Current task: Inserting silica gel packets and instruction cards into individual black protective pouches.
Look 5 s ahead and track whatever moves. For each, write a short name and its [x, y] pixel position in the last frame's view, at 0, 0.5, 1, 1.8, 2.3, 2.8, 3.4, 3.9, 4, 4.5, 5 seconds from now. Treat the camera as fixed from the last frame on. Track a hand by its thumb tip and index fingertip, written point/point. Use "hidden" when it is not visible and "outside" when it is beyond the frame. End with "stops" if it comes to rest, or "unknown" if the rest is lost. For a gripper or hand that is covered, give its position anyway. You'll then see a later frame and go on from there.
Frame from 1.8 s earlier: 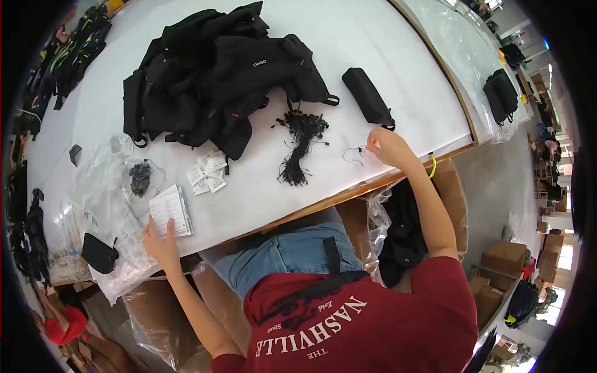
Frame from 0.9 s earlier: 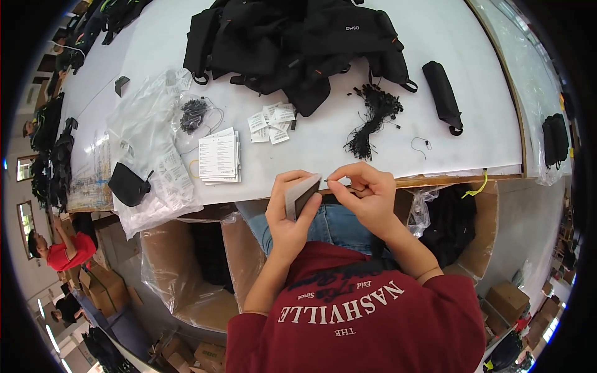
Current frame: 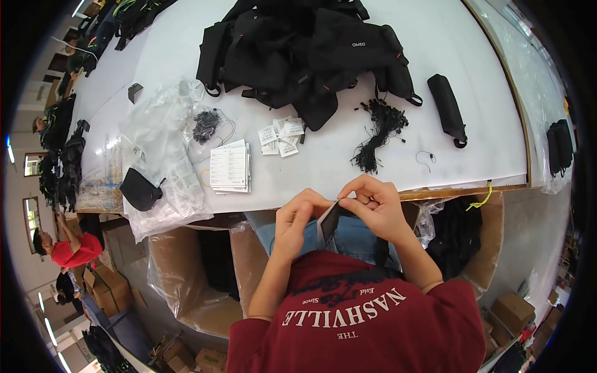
black and white instruction card: [328, 222] [341, 213] [356, 186] [340, 167] [357, 174] [357, 177] [359, 189] [357, 199] stops
black tag string: [337, 200] [334, 188] [365, 179] [348, 183] [355, 184] [356, 190] [353, 200] hidden hidden hidden hidden
black OSMO pouch: [352, 47] [352, 47] [350, 60] [363, 123] [369, 121] [369, 123] [369, 126] stops
black OSMO pouch: [314, 104] [314, 104] [314, 104] [314, 104] [314, 104] [314, 104] [314, 104] [314, 104] [314, 104] [308, 98] [302, 113]
left hand: [319, 206]/[327, 206] [322, 184]/[323, 185] [342, 123]/[333, 119] [344, 188]/[344, 182] [338, 186]/[338, 182] [350, 196]/[348, 193] [355, 201]/[341, 193] [351, 182]/[348, 172] [303, 126]/[296, 124] [273, 96]/[277, 100] [267, 164]/[269, 145]
right hand: [341, 203]/[342, 195] [339, 202]/[342, 203] [360, 184]/[360, 186] [349, 191]/[349, 186] [364, 185]/[368, 179] [359, 188]/[358, 188] [359, 201]/[361, 200] [374, 157]/[371, 159] [371, 160]/[370, 156] [372, 170]/[368, 168] [331, 136]/[316, 126]

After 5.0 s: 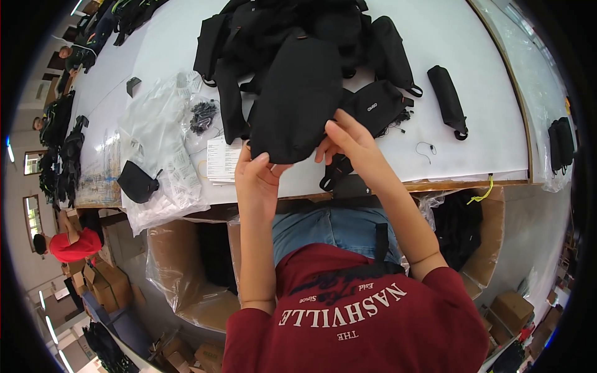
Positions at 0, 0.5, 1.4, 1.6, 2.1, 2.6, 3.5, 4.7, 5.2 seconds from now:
black OSMO pouch: [296, 100] [356, 121] [363, 139] [356, 140] [347, 128] [320, 153] [255, 145] [267, 150] [273, 150]
left hand: [261, 153]/[263, 134] [229, 154]/[194, 132] [231, 135]/[206, 109] [266, 134]/[254, 102] [259, 131]/[228, 82] [305, 155]/[322, 143] [260, 154]/[261, 127] [268, 159]/[276, 133] [296, 158]/[290, 137]
right hand: [325, 123]/[311, 114] [355, 124]/[354, 114] [358, 145]/[357, 137] [361, 157]/[359, 136] [358, 148]/[357, 128] [353, 154]/[346, 131] [330, 235]/[319, 215] [329, 218]/[320, 201] [342, 226]/[324, 210]

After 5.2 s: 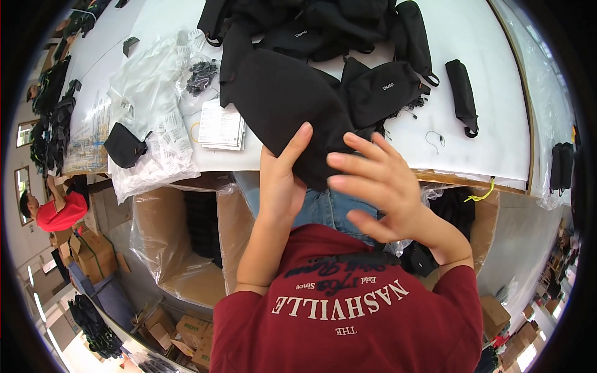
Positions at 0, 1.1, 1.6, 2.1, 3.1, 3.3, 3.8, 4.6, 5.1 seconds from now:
black OSMO pouch: [291, 110] [299, 117] [313, 121] [349, 158] [326, 147] [329, 150] [337, 133] [333, 142] [333, 147]
left hand: [306, 127]/[299, 104] [303, 142]/[322, 136] [281, 144]/[212, 125] [355, 201]/[349, 173] [337, 189]/[328, 166] [334, 187]/[330, 169] [326, 186]/[324, 176] [318, 187]/[314, 179] [308, 179]/[312, 175]
right hand: [347, 207]/[331, 188] [396, 131]/[378, 83] [369, 134]/[362, 108] [366, 144]/[363, 135] [349, 192]/[352, 148] [345, 187]/[350, 151] [348, 183]/[351, 164] [342, 181]/[343, 166] [344, 177]/[345, 161]

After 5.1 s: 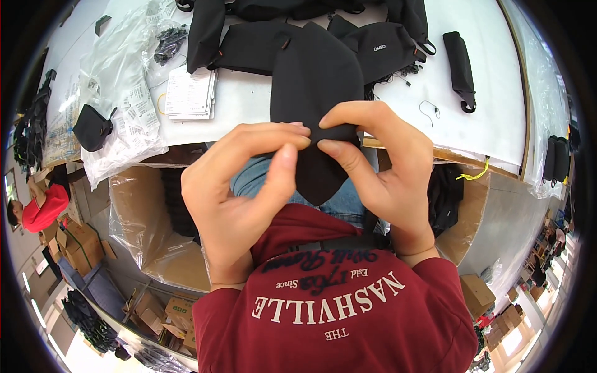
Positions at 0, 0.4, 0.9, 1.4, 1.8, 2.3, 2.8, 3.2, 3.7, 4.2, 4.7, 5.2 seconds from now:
black OSMO pouch: [317, 107] [287, 96] [314, 79] [322, 90] [317, 87] [317, 91] [317, 89] [319, 88] [315, 89] [302, 96] [303, 111] [324, 137]
left hand: [285, 146]/[289, 141] [240, 128]/[202, 98] [300, 147]/[294, 133] [296, 147]/[294, 134] [302, 142]/[294, 133] [300, 143]/[294, 132] [299, 144]/[291, 134] [301, 144]/[293, 135] [298, 148]/[291, 137] [266, 139]/[228, 107] [301, 151]/[290, 94] [302, 159]/[310, 102]
right hand: [330, 144]/[332, 125] [338, 128]/[332, 94] [322, 136]/[326, 117] [324, 139]/[335, 117] [329, 135]/[340, 111] [328, 134]/[337, 111] [323, 138]/[333, 116] [325, 136]/[335, 113] [320, 142]/[334, 117] [333, 137]/[350, 101] [328, 145]/[347, 96] [321, 155]/[343, 110]

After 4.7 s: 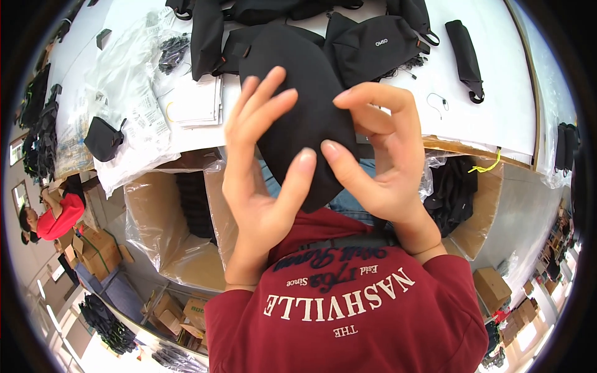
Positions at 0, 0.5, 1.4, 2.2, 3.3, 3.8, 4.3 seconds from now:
black OSMO pouch: [303, 114] [327, 139] [326, 144] [319, 129] [314, 126] [316, 141] [324, 179]
left hand: [305, 153]/[289, 98] [306, 162]/[310, 104] [293, 159]/[309, 113] [293, 141]/[293, 133] [298, 152]/[293, 141] [301, 167]/[293, 157] [307, 191]/[301, 183]
right hand: [331, 146]/[345, 96] [325, 156]/[342, 111] [323, 158]/[336, 116] [327, 150]/[357, 139] [325, 147]/[344, 145] [326, 160]/[344, 150] [324, 186]/[339, 168]

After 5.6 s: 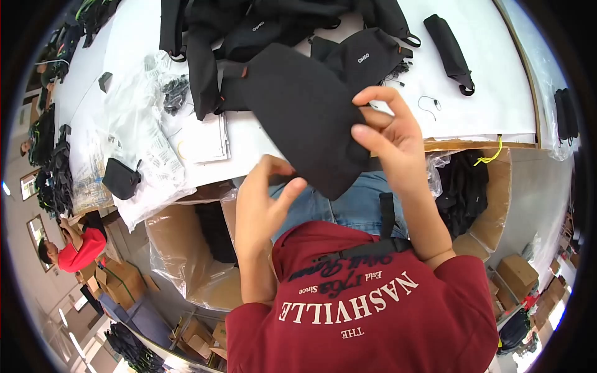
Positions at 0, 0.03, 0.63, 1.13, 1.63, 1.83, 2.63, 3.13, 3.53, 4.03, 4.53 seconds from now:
black OSMO pouch: [306, 119] [303, 122] [258, 142] [256, 152] [277, 148] [309, 163] [346, 140] [367, 121] [383, 107] [494, 126] [369, 128]
left hand: [313, 202]/[297, 181] [305, 181]/[286, 158] [260, 167]/[245, 135] [266, 175]/[261, 145] [279, 162]/[284, 141] [304, 171]/[312, 152] [308, 179]/[236, 107] [361, 161]/[346, 106] [373, 180]/[370, 135] [311, 104]/[267, 59] [329, 162]/[324, 142]
right hand: [357, 132]/[355, 100] [355, 135]/[353, 102] [324, 179]/[321, 159] [329, 178]/[323, 161] [324, 196]/[325, 149] [337, 203]/[319, 164] [379, 147]/[371, 128] [397, 134]/[384, 116] [426, 114]/[420, 97] [519, 123]/[525, 115] [418, 131]/[426, 113]

